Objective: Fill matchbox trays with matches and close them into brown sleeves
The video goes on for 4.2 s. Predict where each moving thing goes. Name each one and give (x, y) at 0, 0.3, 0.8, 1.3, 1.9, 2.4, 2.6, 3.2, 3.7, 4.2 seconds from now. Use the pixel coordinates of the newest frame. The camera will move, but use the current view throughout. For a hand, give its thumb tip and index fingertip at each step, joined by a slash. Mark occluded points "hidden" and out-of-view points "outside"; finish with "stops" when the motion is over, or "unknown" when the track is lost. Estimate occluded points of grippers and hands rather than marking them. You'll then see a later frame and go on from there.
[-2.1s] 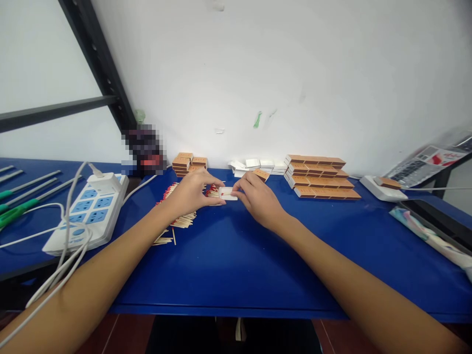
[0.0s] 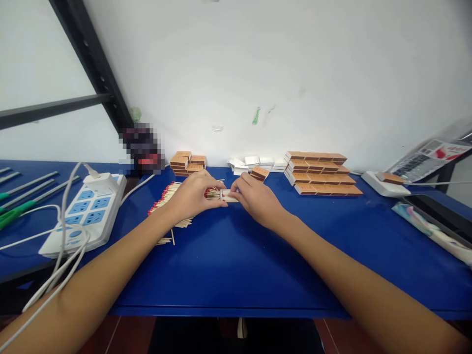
white matchbox tray: (229, 196) (225, 188) (214, 174) (216, 184) (213, 173) (212, 175) (212, 180) (222, 191) (212, 181) (214, 183)
pinch of red-tipped matches: hidden hidden (211, 204) (222, 192) hidden hidden hidden hidden hidden hidden
pinch of red-tipped matches: hidden hidden hidden hidden hidden (211, 205) (220, 201) (227, 190) (232, 201) (232, 200)
left hand: (227, 204)/(227, 191) (223, 196)/(222, 184) (211, 182)/(209, 172) (215, 193)/(213, 181) (213, 180)/(208, 172) (211, 182)/(207, 173) (210, 188)/(208, 178) (220, 198)/(219, 189) (211, 188)/(208, 180) (212, 190)/(210, 180)
right hand: (231, 193)/(232, 194) (231, 189)/(233, 191) (217, 204)/(217, 206) (231, 190)/(231, 192) (222, 197)/(222, 198) (217, 204)/(219, 205) (226, 199)/(226, 200) (236, 189)/(235, 190) (239, 200)/(240, 200) (240, 196)/(241, 198)

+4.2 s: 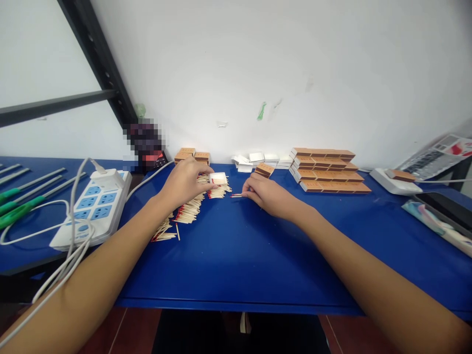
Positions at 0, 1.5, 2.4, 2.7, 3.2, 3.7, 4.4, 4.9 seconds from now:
white matchbox tray: (218, 179) (232, 192) (221, 173) (217, 170) (218, 170) (223, 182) (216, 170) (217, 171)
pinch of red-tipped matches: (237, 196) (233, 193) (238, 196) (228, 201) (216, 201) (228, 185) hidden hidden
left hand: (217, 186)/(214, 176) (234, 201)/(232, 187) (222, 180)/(217, 171) (220, 177)/(213, 169) (219, 177)/(213, 169) (223, 192)/(221, 180) (219, 176)/(213, 168) (219, 178)/(213, 168)
right hand: (245, 192)/(246, 195) (239, 191)/(239, 191) (244, 191)/(245, 190) (235, 199)/(236, 201) (223, 200)/(223, 201) (237, 184)/(236, 186) (221, 200)/(221, 199) (223, 199)/(223, 201)

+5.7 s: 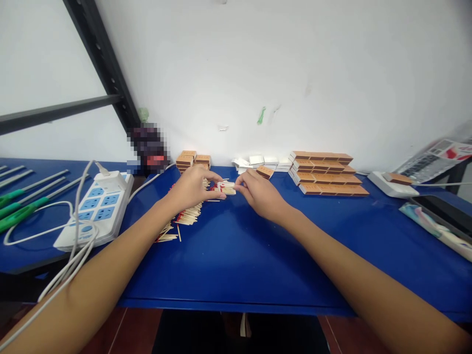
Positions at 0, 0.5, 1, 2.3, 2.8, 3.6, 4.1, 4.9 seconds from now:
white matchbox tray: (227, 188) (219, 175) (218, 174) (225, 184) (219, 176) (219, 178) (227, 190) (219, 174)
pinch of red-tipped matches: hidden hidden (216, 199) (227, 184) hidden hidden hidden hidden
pinch of red-tipped matches: hidden hidden hidden hidden (217, 202) (216, 205) (228, 187) hidden
left hand: (226, 197)/(224, 184) (220, 182)/(216, 173) (219, 181)/(215, 172) (226, 193)/(222, 182) (221, 184)/(214, 175) (219, 184)/(215, 176) (228, 198)/(225, 186) (220, 181)/(215, 171)
right hand: (237, 186)/(237, 188) (226, 193)/(226, 195) (223, 200)/(224, 201) (233, 185)/(234, 187) (226, 201)/(224, 203) (222, 203)/(224, 206) (235, 185)/(235, 187) (224, 201)/(223, 202)

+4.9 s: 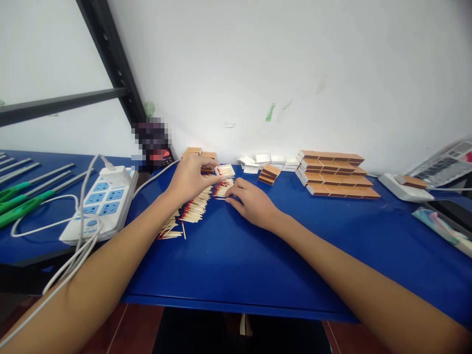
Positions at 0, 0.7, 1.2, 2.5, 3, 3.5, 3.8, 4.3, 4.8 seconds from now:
white matchbox tray: (225, 171) (225, 179) (237, 186) (227, 171) (227, 172) (230, 183) (232, 184) (223, 172) (223, 172)
pinch of red-tipped matches: (221, 199) (229, 193) (237, 184) hidden hidden hidden hidden hidden hidden
pinch of red-tipped matches: hidden hidden hidden (219, 200) (220, 201) (233, 182) (233, 180) hidden hidden
left hand: (225, 178)/(220, 169) (224, 187)/(221, 177) (236, 195)/(234, 182) (228, 178)/(223, 169) (227, 180)/(223, 170) (230, 194)/(227, 182) (232, 193)/(229, 181) (226, 179)/(219, 170) (225, 179)/(219, 170)
right hand: (229, 199)/(227, 200) (238, 191)/(238, 193) (243, 183)/(242, 184) (228, 199)/(228, 201) (228, 199)/(228, 202) (240, 182)/(240, 185) (241, 182)/(239, 184) (229, 197)/(228, 200) (228, 197)/(226, 197)

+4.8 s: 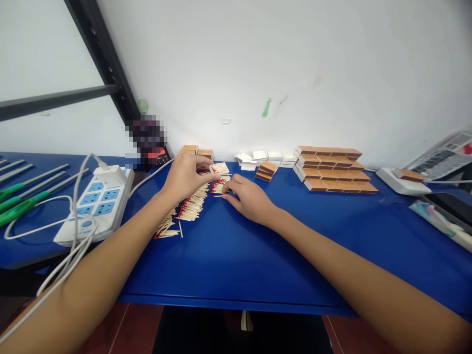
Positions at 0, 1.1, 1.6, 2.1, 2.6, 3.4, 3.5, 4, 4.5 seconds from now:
white matchbox tray: (220, 169) (221, 170) (220, 174) (234, 187) (234, 186) (224, 171) (223, 171) (224, 172) (222, 176)
pinch of red-tipped matches: (218, 196) (220, 199) (223, 201) (234, 184) hidden hidden hidden hidden hidden
left hand: (222, 177)/(216, 168) (220, 178)/(216, 168) (220, 180)/(216, 171) (232, 196)/(230, 182) (233, 196)/(231, 183) (225, 179)/(219, 171) (225, 179)/(218, 171) (226, 180)/(219, 170) (222, 182)/(218, 173)
right hand: (225, 195)/(224, 195) (226, 197)/(227, 199) (230, 197)/(232, 200) (239, 184)/(239, 187) (235, 188)/(234, 188) (226, 198)/(225, 199) (224, 199)/(224, 198) (227, 196)/(228, 200) (230, 194)/(230, 197)

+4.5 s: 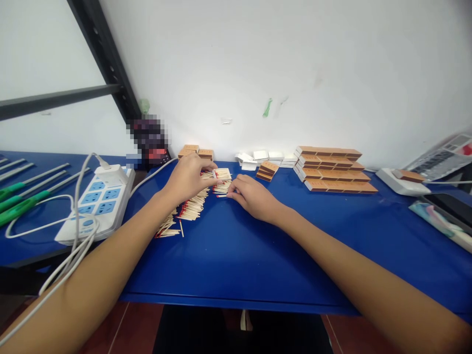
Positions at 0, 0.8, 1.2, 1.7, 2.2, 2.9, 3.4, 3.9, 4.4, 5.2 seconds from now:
white matchbox tray: (223, 175) (228, 179) (225, 171) (222, 170) (223, 170) (222, 172) (222, 175) (230, 184) (231, 179) (224, 171)
pinch of red-tipped matches: (223, 195) (229, 179) hidden hidden hidden hidden hidden hidden hidden hidden
pinch of red-tipped matches: hidden hidden hidden (220, 192) (219, 192) (225, 202) (225, 203) (233, 180) hidden hidden
left hand: (222, 182)/(218, 173) (229, 188)/(225, 177) (230, 181)/(221, 172) (222, 178)/(217, 170) (223, 178)/(218, 169) (222, 180)/(218, 171) (220, 181)/(218, 172) (230, 193)/(227, 181) (230, 188)/(226, 177) (228, 180)/(219, 170)
right hand: (230, 193)/(231, 196) (237, 181)/(236, 184) (237, 178)/(231, 175) (227, 195)/(224, 194) (226, 195)/(223, 195) (231, 192)/(231, 197) (231, 199)/(231, 203) (242, 179)/(241, 182) (243, 174)/(242, 177) (226, 195)/(224, 196)

